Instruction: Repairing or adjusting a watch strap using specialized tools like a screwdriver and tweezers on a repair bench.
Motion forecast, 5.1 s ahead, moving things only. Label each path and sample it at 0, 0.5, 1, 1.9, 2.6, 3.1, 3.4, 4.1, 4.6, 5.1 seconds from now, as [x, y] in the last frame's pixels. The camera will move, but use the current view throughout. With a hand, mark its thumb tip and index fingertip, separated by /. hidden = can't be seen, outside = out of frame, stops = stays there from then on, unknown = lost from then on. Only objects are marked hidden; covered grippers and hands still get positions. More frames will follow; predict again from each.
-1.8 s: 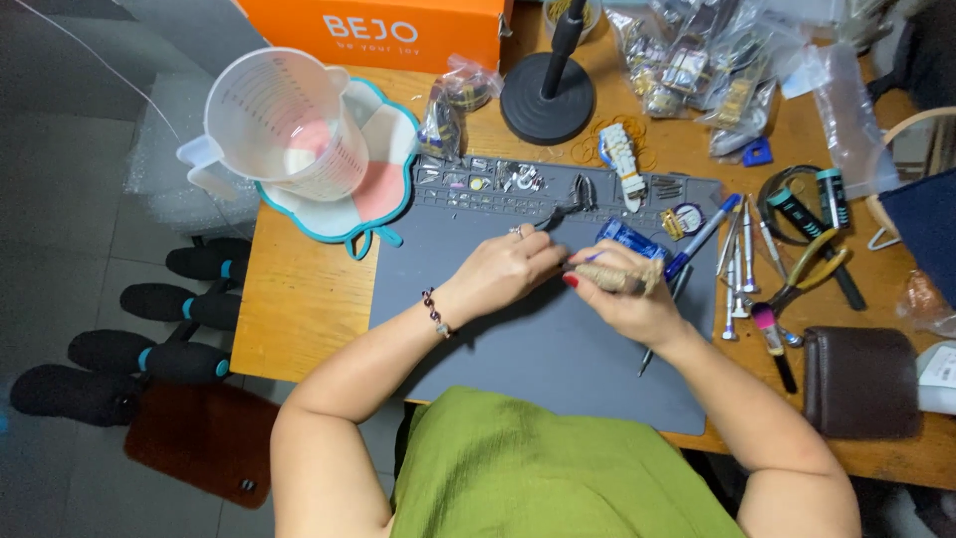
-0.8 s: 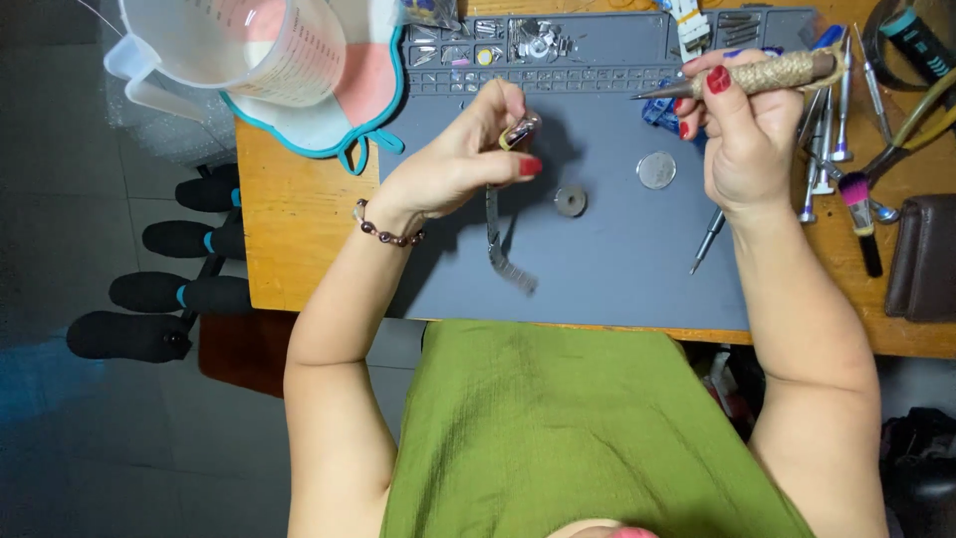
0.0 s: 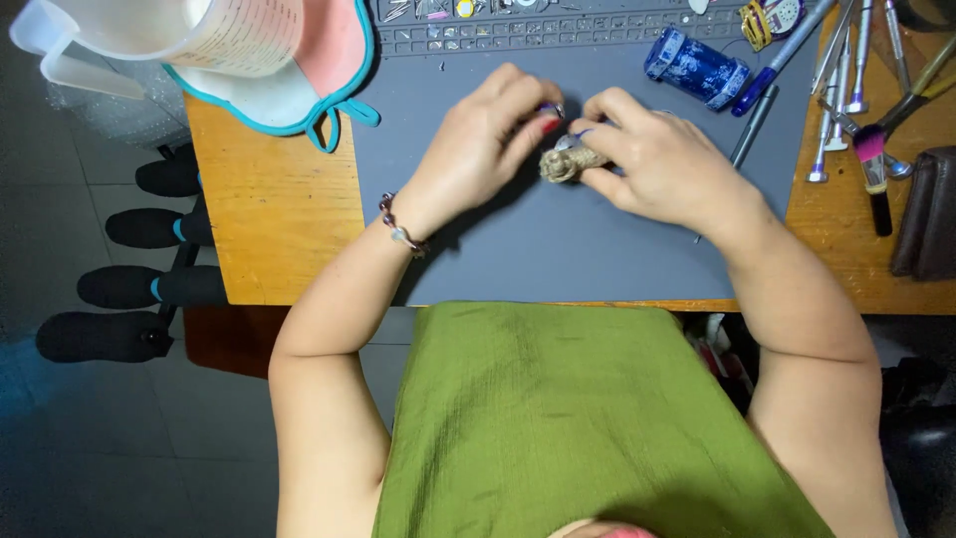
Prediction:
wristwatch with metal link strap: [550, 112] [549, 147] [572, 140] [435, 178] stops
twine-wrapped pointed punch: [571, 161] [677, 90] [665, 108] [613, 140] [604, 138] [599, 140] [588, 143] [601, 145] stops
blue plastic watch holder: [696, 69] [696, 69] [696, 69] [696, 69] [690, 66] [686, 146] [652, 145] [680, 176] [678, 169] [684, 148]
left hand: [551, 116]/[557, 106] [550, 146]/[551, 140] [567, 141]/[566, 129] [583, 153]/[565, 140] [580, 141]/[573, 137] [581, 142]/[582, 132] stops
right hand: [587, 174]/[578, 136] [629, 119]/[626, 97] [607, 127]/[614, 116] [568, 158]/[576, 121] [690, 114]/[722, 39] [686, 180]/[733, 105] [665, 182]/[709, 117] [693, 222]/[730, 150] [687, 211]/[730, 152] [690, 190]/[730, 120]

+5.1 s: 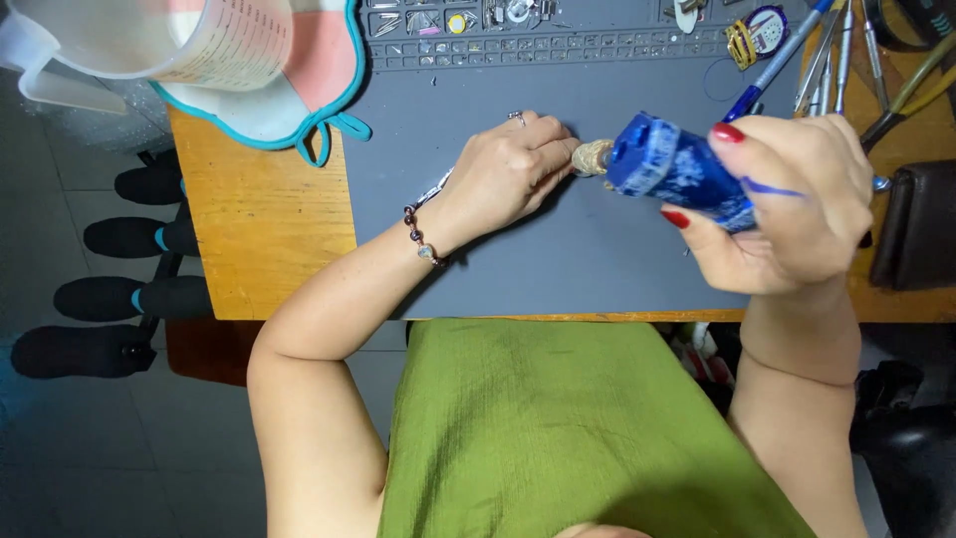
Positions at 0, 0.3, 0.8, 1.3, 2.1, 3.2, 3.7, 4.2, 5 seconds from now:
wristwatch with metal link strap: [435, 190] [435, 190] [439, 191] [549, 163] [512, 111] [535, 111] [534, 109] [549, 121] [523, 104]
twine-wrapped pointed punch: [593, 157] [606, 156] [607, 154] [649, 96] [562, 229] stops
blue plastic watch holder: [680, 169] [760, 94] [649, 77] stops
left hand: [577, 161]/[578, 150] [577, 162]/[577, 151] [580, 163]/[576, 151] [525, 168]/[554, 153] [498, 104]/[531, 77] [520, 102]/[553, 75] [520, 116]/[554, 74] [536, 142]/[555, 80] [514, 112]/[541, 74]
right hand: [686, 211]/[725, 143] [748, 145]/[784, 86] [647, 171]/[646, 57] [597, 130]/[608, 108] [603, 199]/[646, 175] unknown

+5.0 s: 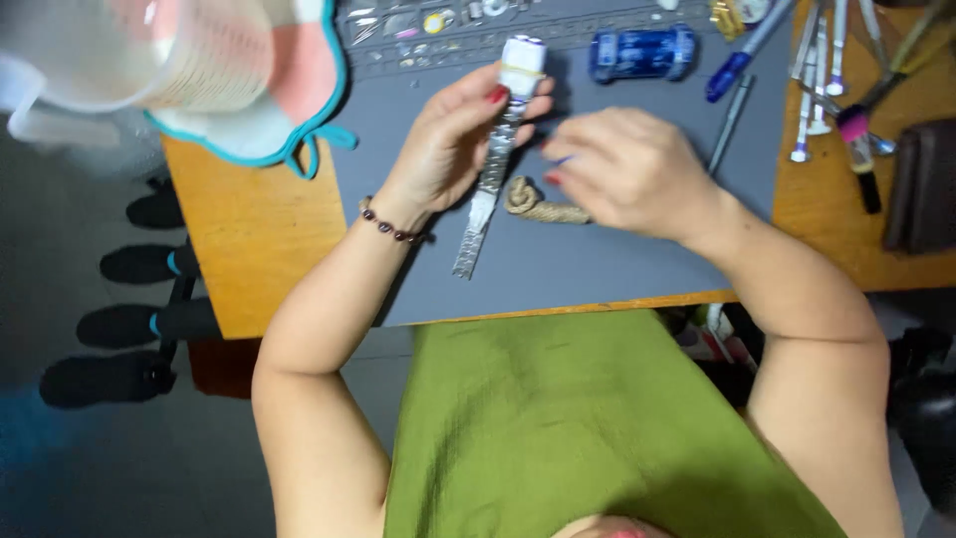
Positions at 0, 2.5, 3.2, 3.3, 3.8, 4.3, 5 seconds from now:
wristwatch with metal link strap: [514, 96] [574, 157] [582, 153] [585, 159] [569, 133] [584, 155] [583, 140]
silver precision screwdriver with purple band: [838, 45] [838, 45] [858, 69] [859, 71] hidden hidden [655, 78]
left hand: [505, 104]/[531, 63] [573, 185]/[577, 132] [578, 179]/[582, 136] [583, 182]/[589, 140] [571, 161]/[570, 108] [581, 177]/[586, 131] [558, 149]/[576, 143]
right hand: [549, 167]/[555, 154] [851, 77]/[863, 97] [857, 103]/[874, 99] [855, 103]/[874, 106] unknown

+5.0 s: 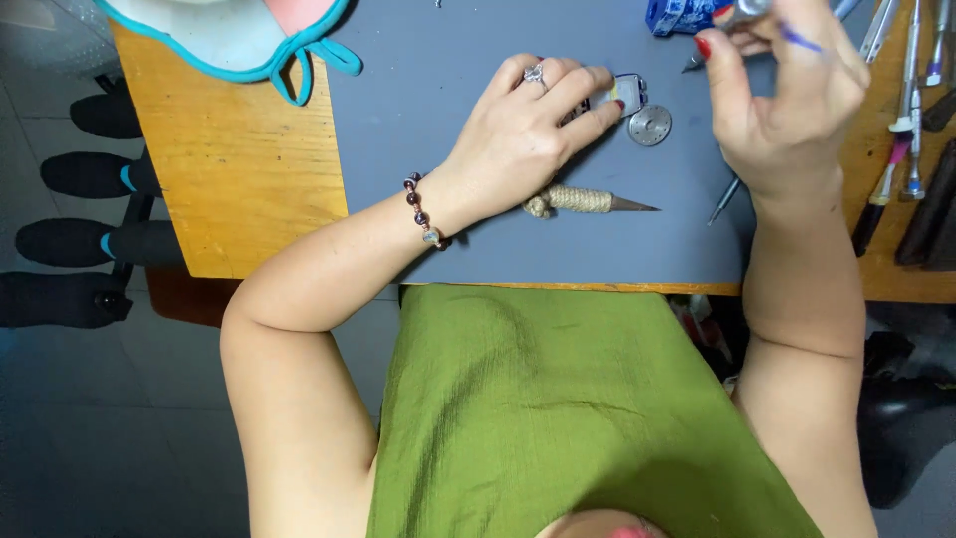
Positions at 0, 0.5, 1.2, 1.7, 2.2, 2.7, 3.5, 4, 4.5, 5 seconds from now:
wristwatch with metal link strap: [621, 96] [633, 87] [638, 86] [638, 86] [641, 89] [643, 89] [644, 88] [643, 88] [645, 87] [634, 84]
silver precision screwdriver with purple band: [727, 27] [717, 55] [706, 54] [711, 43] [725, 46] [722, 37] [720, 43] [724, 35] [705, 46] [695, 53]
left hand: [590, 102]/[612, 98] [591, 110]/[627, 89] [591, 112]/[631, 90] stops
right hand: [713, 20]/outside [689, 68]/[763, 44] [674, 63]/[746, 37] [667, 66]/[755, 26] [677, 58]/[756, 43] [689, 55]/[761, 21] [679, 65]/[742, 47] [667, 56]/[763, 17] [681, 64]/[747, 24] [644, 71]/[730, 43]

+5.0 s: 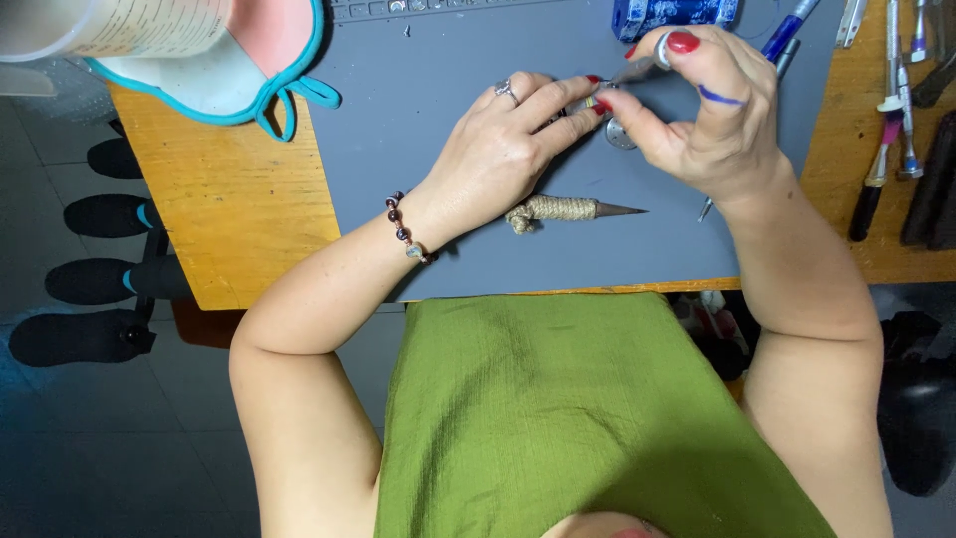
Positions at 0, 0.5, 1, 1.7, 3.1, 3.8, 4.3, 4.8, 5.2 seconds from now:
wristwatch with metal link strap: [595, 96] [595, 99] [578, 76] [582, 76] [582, 76] [582, 76] [584, 76] [574, 75] [572, 69]
silver precision screwdriver with purple band: [642, 66] [672, 39] [661, 57] [648, 56] [657, 46] [651, 53] [656, 46] [608, 86] [573, 104]
left hand: [564, 128]/[596, 103] [559, 122]/[594, 103] [556, 97]/[562, 59] [560, 97]/[565, 59] [560, 101]/[563, 60] [560, 102]/[563, 62] [560, 102]/[567, 60] [555, 102]/[558, 58] [555, 98]/[555, 62]
right hand: [599, 84]/[669, 56] [636, 65]/[709, 18] [633, 74]/[702, 40] [630, 70]/[681, 41] [639, 66]/[695, 22] [637, 68]/[685, 30] [615, 64]/[692, 20] [593, 98]/[643, 67] [572, 107]/[588, 102]

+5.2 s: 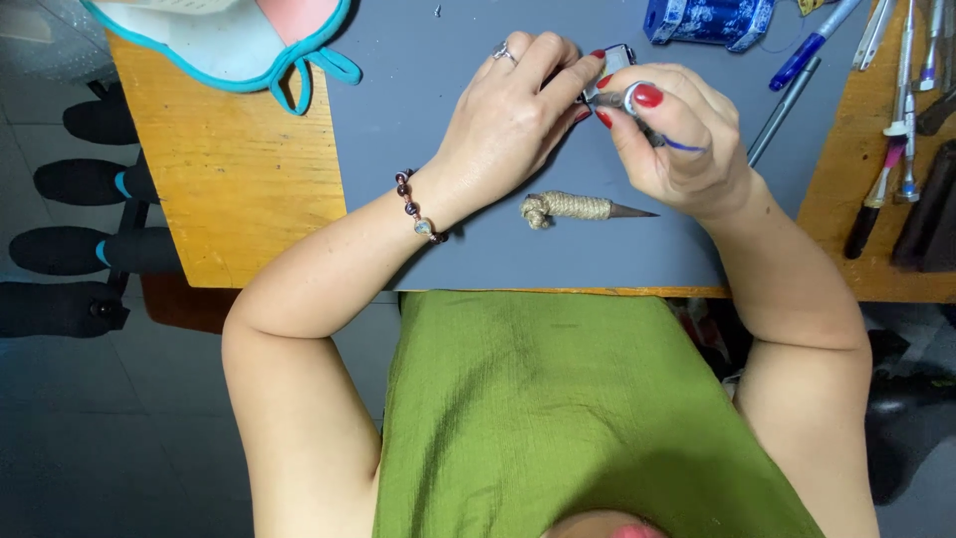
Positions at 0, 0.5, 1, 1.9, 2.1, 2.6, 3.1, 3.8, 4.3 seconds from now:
wristwatch with metal link strap: [608, 64] [606, 64] [606, 70] [600, 79] [602, 79] stops
silver precision screwdriver with purple band: [614, 99] [617, 94] [625, 91] [640, 90] [633, 106] [659, 89] [686, 70] [674, 60] [666, 61]
left hand: [588, 93]/[591, 56] [589, 92]/[592, 56] [591, 92]/[588, 49] [578, 127]/[578, 79] [573, 110]/[577, 80] [579, 112]/[575, 80] [572, 115]/[565, 113] stops
right hand: [608, 103]/[636, 97] [590, 114]/[639, 89] [602, 95]/[646, 79] [617, 100]/[670, 78] [624, 112]/[668, 100] [620, 105]/[698, 83] [658, 81]/[750, 57] [645, 72]/[732, 47] [648, 75]/[714, 51]

